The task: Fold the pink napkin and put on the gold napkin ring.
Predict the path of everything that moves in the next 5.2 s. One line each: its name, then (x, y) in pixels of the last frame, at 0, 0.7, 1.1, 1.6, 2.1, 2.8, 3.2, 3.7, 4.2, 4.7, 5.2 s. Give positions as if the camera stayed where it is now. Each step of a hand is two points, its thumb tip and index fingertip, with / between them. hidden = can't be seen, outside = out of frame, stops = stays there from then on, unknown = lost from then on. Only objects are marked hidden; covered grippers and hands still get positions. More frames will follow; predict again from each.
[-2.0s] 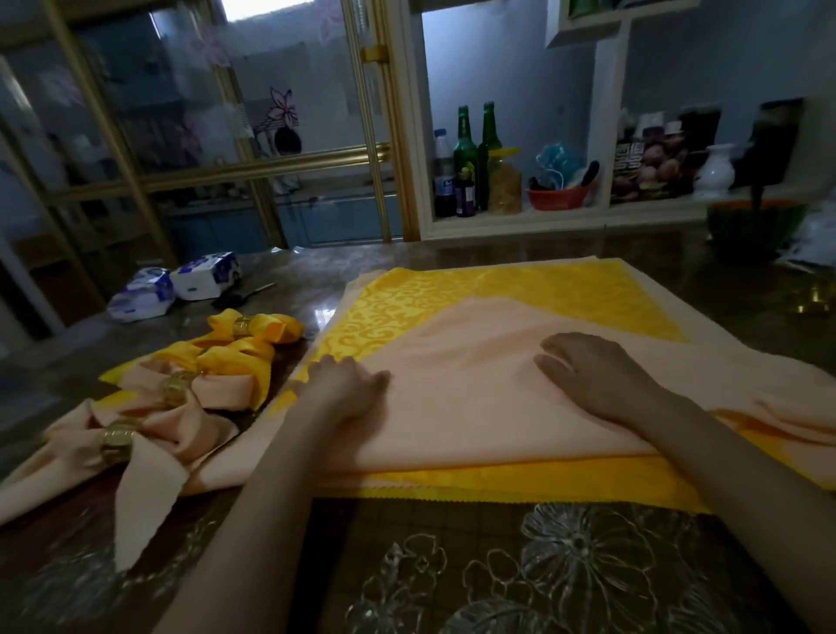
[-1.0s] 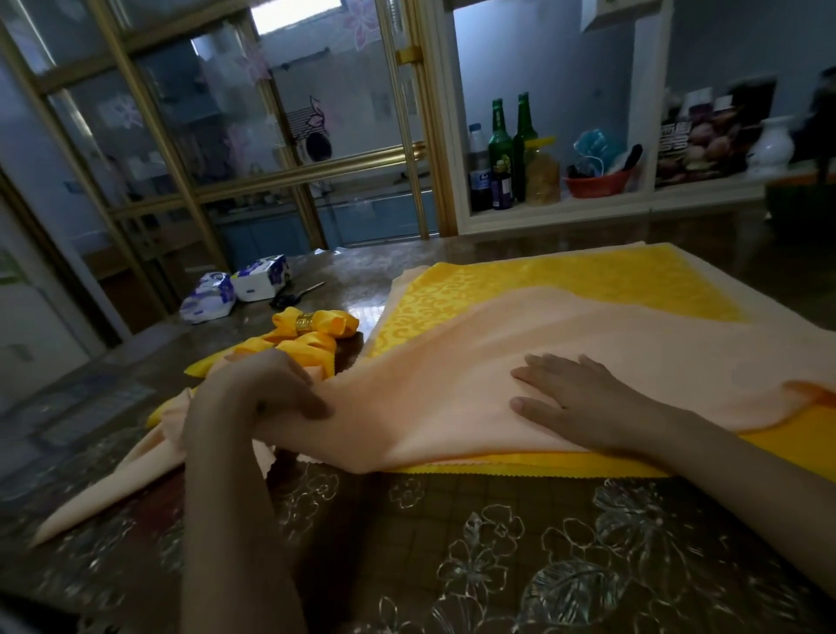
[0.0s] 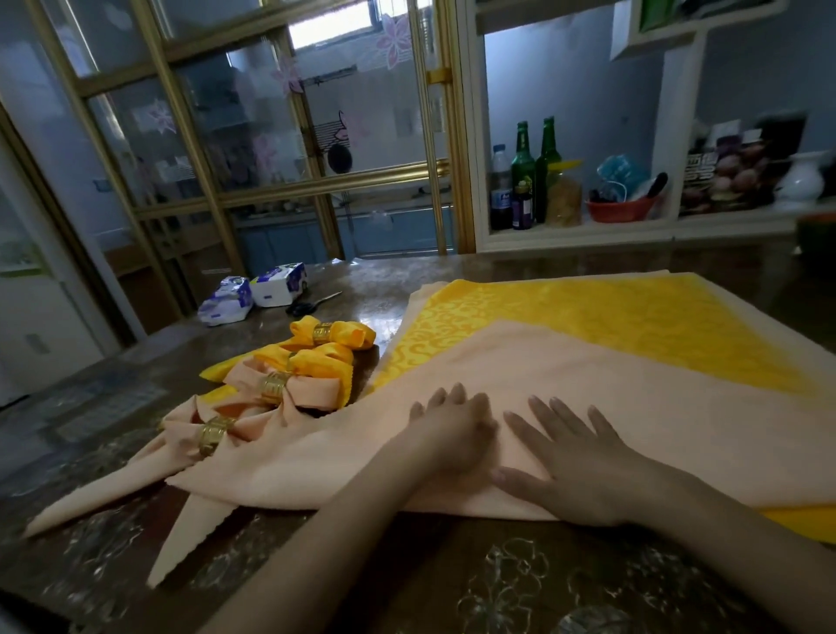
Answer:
pink napkin: (509, 412) (511, 410) (516, 414) (545, 416) (538, 422) (521, 414) (520, 419) (537, 426) (534, 403) (523, 423) (519, 426)
left hand: (491, 417)/(484, 397) (487, 417)/(472, 383) (497, 406)/(492, 368) (530, 422)/(519, 388) (481, 376)/(464, 355) (495, 343)/(475, 339) (498, 323)/(486, 324) (493, 321)/(485, 313) (556, 450)/(541, 404) (367, 483)/(361, 443) (485, 366)/(472, 340)
right hand: (491, 471)/(500, 406) (504, 455)/(491, 398) (523, 404)/(520, 373) outside (607, 370)/(603, 353) (538, 350)/(559, 340) (536, 334)/(559, 339) (528, 264)/(534, 269) (572, 449)/(564, 401) (764, 442)/(767, 395) (555, 372)/(550, 349)

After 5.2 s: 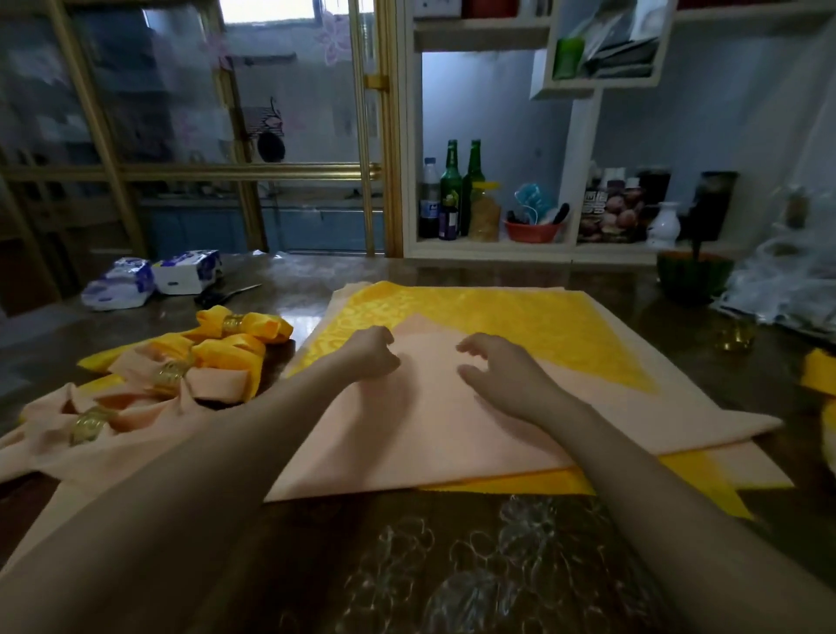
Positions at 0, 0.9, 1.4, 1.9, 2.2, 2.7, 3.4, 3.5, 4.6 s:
pink napkin: (425, 412) (428, 425) (429, 425) (453, 430) (448, 429) (435, 431) (427, 424) stops
left hand: (398, 358)/(389, 334) (411, 339)/(406, 342) (422, 329)/(413, 328) (421, 326)/(415, 323) (411, 322)/(414, 323) (417, 338)/(418, 328) (402, 337)/(410, 335) (402, 333)/(410, 329) (398, 340)/(401, 335)
right hand: (457, 362)/(455, 343) (445, 369)/(438, 359) (444, 375)/(435, 368) (445, 334)/(436, 318) (449, 335)/(437, 331) (439, 337)/(431, 341) (448, 338)/(439, 335) (451, 334)/(444, 330) (445, 342)/(447, 337)

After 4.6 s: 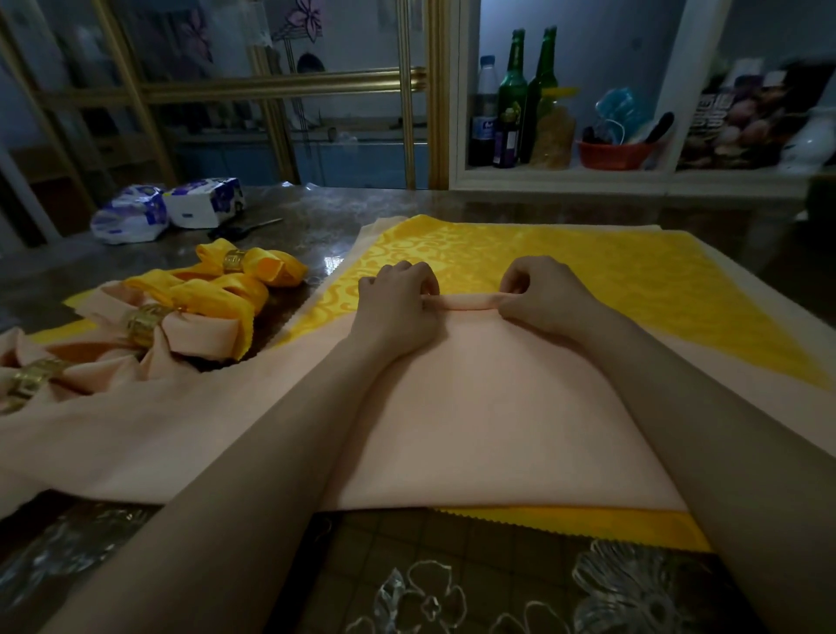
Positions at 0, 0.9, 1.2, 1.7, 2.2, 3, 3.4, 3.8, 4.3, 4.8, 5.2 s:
pink napkin: (470, 405) (474, 408) (479, 406) (483, 410) (487, 404) (485, 411) (491, 411) (492, 405) (489, 408) (485, 406) (497, 385)
left hand: (430, 295)/(434, 288) (435, 308)/(439, 305) (434, 315)/(441, 308) (429, 322)/(437, 326) (412, 318)/(424, 310) (423, 330)/(423, 334) (424, 329)/(425, 327) (429, 337)/(432, 331) (427, 332)/(428, 324) (403, 346)/(414, 331) (401, 327)/(416, 322)
right hand: (494, 300)/(497, 294) (508, 307)/(517, 305) (537, 303)/(531, 302) (540, 304)/(544, 309) (554, 309)/(550, 296) (555, 311)/(553, 314) (560, 326)/(551, 305) (569, 325)/(553, 322) (540, 329)/(533, 323) (567, 341)/(542, 332) (597, 330)/(582, 326)

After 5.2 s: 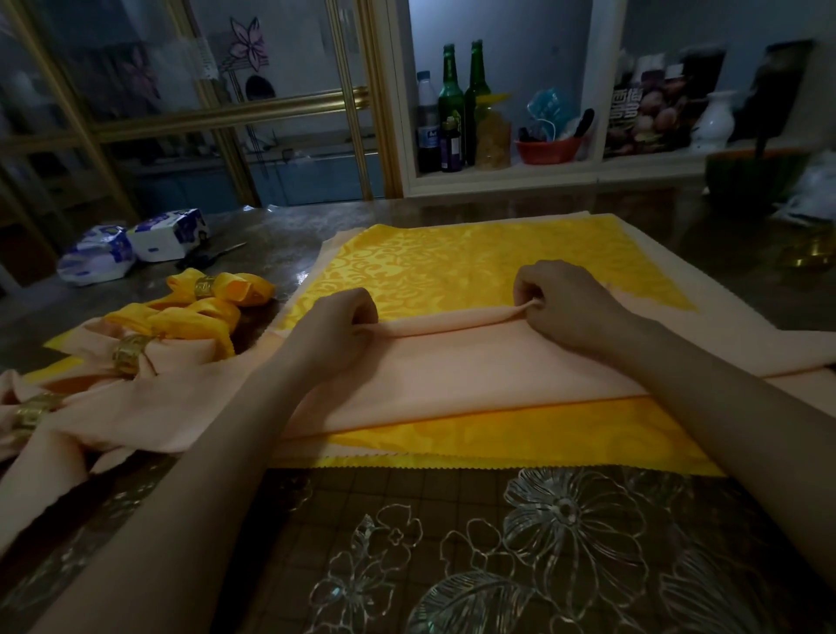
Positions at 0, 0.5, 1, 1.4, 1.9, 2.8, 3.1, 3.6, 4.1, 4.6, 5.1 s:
pink napkin: (451, 366) (453, 368) (458, 361) (453, 362) (457, 362) (442, 371) (447, 370) (477, 365) (498, 373) (482, 375) (483, 374)
left hand: (362, 326)/(375, 320) (383, 331)/(380, 331) (380, 327)/(386, 321) (398, 324)/(395, 323) (384, 325)/(395, 320) (424, 333)/(421, 321) (420, 332)/(400, 308) (432, 335)/(434, 326) (477, 366)/(456, 323) (465, 352)/(461, 331) (456, 349)/(459, 342)
right hand: (529, 308)/(515, 306) (522, 316)/(515, 320) (534, 307)/(520, 305) (503, 307)/(520, 317) (518, 318)/(501, 314) (444, 336)/(448, 318) (472, 335)/(477, 307) (521, 337)/(522, 324) (530, 352)/(524, 341) (488, 349)/(480, 326) (507, 344)/(497, 337)

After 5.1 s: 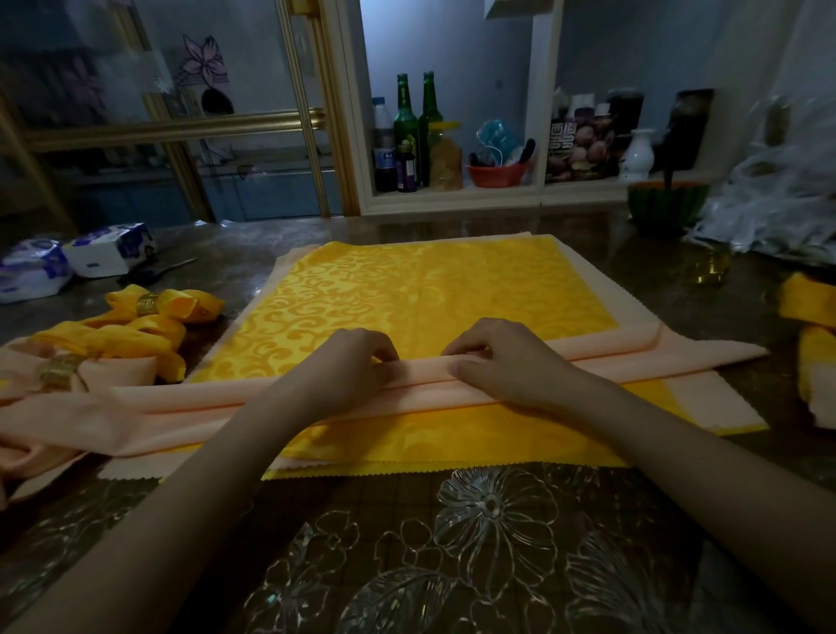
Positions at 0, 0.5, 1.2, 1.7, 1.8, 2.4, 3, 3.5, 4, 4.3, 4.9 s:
pink napkin: (425, 384) (436, 390) (452, 397) (455, 398) (461, 396) (497, 388) (499, 390) (433, 496) (475, 440) (458, 406) (481, 378)
left hand: (398, 361)/(402, 355) (422, 397)/(412, 366) (437, 376)/(447, 382) (451, 379)/(453, 346) (460, 379)/(446, 350) (465, 389)/(480, 394) (486, 385)/(498, 421) (469, 401)/(482, 413) (481, 406)/(471, 400) (427, 379)/(431, 373) (395, 368)/(396, 370)
right hand: (446, 356)/(438, 349) (463, 356)/(469, 362) (453, 352)/(460, 359) (449, 367)/(453, 338) (459, 366)/(469, 335) (610, 348)/(607, 316) (560, 371)/(543, 340) (434, 428)/(417, 430) (463, 399)/(453, 388) (455, 419)/(445, 401) (528, 370)/(525, 360)

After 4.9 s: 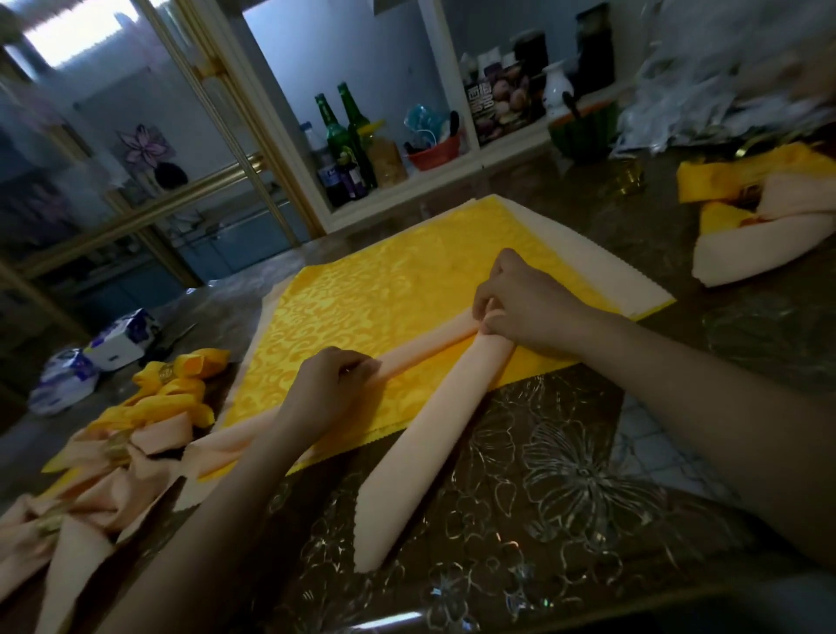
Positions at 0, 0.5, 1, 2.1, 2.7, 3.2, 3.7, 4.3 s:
pink napkin: (444, 340) (445, 339) (465, 364) (490, 378) (503, 323) (480, 334) (467, 323) (470, 329)
gold napkin ring: (628, 177) (628, 177) (628, 177) (628, 177) (577, 213) (517, 256) (497, 311) (505, 302)
left hand: (373, 356)/(377, 357) (369, 369)/(354, 377) (419, 337)/(423, 343) (492, 383)/(479, 375) (493, 301)/(523, 259) (489, 341)/(504, 312) (488, 322)/(500, 318) (509, 325)/(504, 287)
right hand: (477, 320)/(474, 314) (477, 344)/(456, 335) (468, 331)/(461, 337) (568, 234)/(564, 232) (606, 209)/(619, 194) (507, 231)/(506, 213) (489, 294)/(486, 287) (497, 308)/(481, 293)

